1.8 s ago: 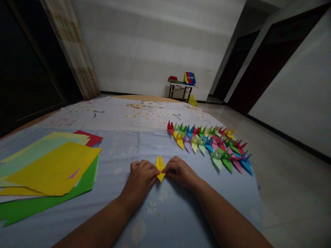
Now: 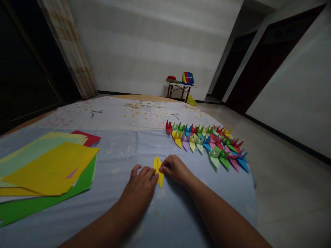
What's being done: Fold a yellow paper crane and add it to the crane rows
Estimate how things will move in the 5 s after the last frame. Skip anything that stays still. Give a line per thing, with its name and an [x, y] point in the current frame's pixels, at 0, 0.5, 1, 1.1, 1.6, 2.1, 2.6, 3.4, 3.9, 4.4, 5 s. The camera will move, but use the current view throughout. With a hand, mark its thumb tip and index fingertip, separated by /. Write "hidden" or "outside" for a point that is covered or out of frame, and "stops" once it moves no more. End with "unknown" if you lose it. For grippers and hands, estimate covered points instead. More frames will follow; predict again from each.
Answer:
yellow paper crane: [158, 171] [158, 171] [158, 171] [158, 171] [158, 170] [154, 166] [155, 162] [157, 169] stops
left hand: [153, 183]/[161, 178] [153, 185]/[161, 177] [153, 186]/[161, 178] [154, 186]/[161, 176] [157, 183]/[162, 176] [152, 178]/[158, 174] [154, 172]/[156, 172] [155, 169]/[151, 162] [154, 172]/[154, 171] [154, 172]/[154, 169] [155, 171]/[154, 165]
right hand: [161, 169]/[161, 169] [159, 169]/[162, 168] [162, 169]/[163, 168] [162, 169]/[163, 167] [165, 165]/[165, 166] [162, 165]/[162, 165] [162, 166]/[158, 160] [160, 166]/[160, 156] [161, 168]/[160, 161] stops

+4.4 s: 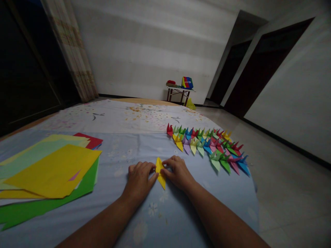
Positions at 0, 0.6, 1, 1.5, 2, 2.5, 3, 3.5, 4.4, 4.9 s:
left hand: [157, 175]/[157, 171] [157, 174]/[157, 167] [156, 174]/[158, 168] [157, 177]/[160, 175] [156, 178]/[160, 176] [160, 179]/[160, 177] [160, 183]/[161, 175] [161, 182]/[162, 176] [163, 186]/[164, 177] [164, 190]/[164, 181]
right hand: [163, 171]/[162, 165] [165, 171]/[161, 165] [166, 173]/[163, 172] [166, 174]/[162, 173] [168, 177]/[162, 174] [164, 174]/[163, 174] [164, 175]/[164, 173] [161, 171]/[163, 171] [166, 169]/[167, 169] [165, 170]/[167, 170]

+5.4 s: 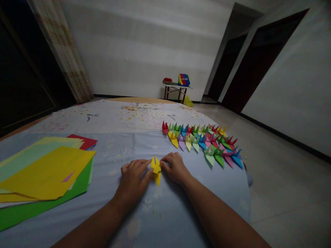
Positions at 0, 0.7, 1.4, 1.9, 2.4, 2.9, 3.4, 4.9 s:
yellow paper crane: [156, 170] [157, 172] [154, 171] [155, 175] [154, 181] [154, 182] [153, 183] [152, 183]
left hand: [151, 171]/[154, 163] [155, 175]/[155, 170] [156, 165]/[157, 166] [159, 167]/[160, 170] [159, 168]/[161, 173] [159, 169]/[162, 173] [160, 169]/[159, 175] [159, 169]/[161, 170]

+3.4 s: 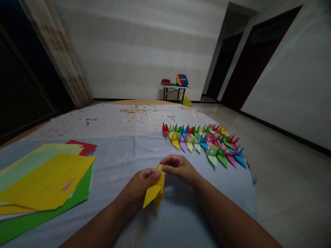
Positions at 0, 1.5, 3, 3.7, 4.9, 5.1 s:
left hand: [162, 173]/[161, 179] [161, 173]/[163, 173] [161, 173]/[162, 174] [161, 173]/[163, 174] [160, 171]/[161, 172] [159, 170]/[161, 172]
right hand: [163, 169]/[161, 165] [163, 171]/[161, 173] [163, 175]/[161, 174] [163, 174]/[162, 172] stops

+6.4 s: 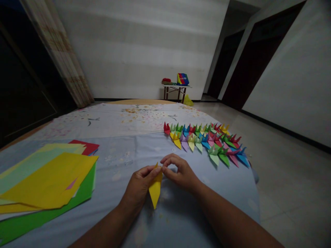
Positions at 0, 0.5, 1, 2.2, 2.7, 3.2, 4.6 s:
left hand: [161, 170]/[163, 169] [162, 170]/[163, 170] [159, 168]/[161, 168] [161, 169]/[162, 169] [160, 168]/[162, 169] [160, 169]/[161, 170] [157, 165]/[162, 165]

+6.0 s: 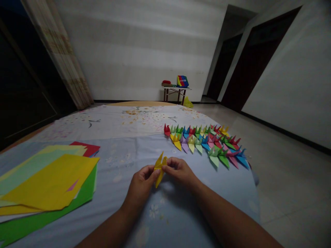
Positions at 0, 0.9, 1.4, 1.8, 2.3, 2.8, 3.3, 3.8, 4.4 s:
yellow paper crane: [160, 169] [161, 171] [163, 171] [166, 173] [167, 174] stops
left hand: [161, 171]/[161, 168] [162, 170]/[165, 174] [165, 172]/[167, 174] [167, 176]/[170, 181] [168, 177]/[170, 182] [170, 177]/[172, 183] [168, 177]/[171, 181] [169, 180]/[170, 183] [170, 180]/[170, 183]
right hand: [163, 167]/[165, 169] [167, 159]/[164, 167] [166, 163]/[166, 167] [167, 160]/[171, 168] [166, 161]/[171, 171] [168, 160]/[169, 168] [165, 164]/[169, 172] [167, 159]/[171, 172] [168, 158]/[171, 171]

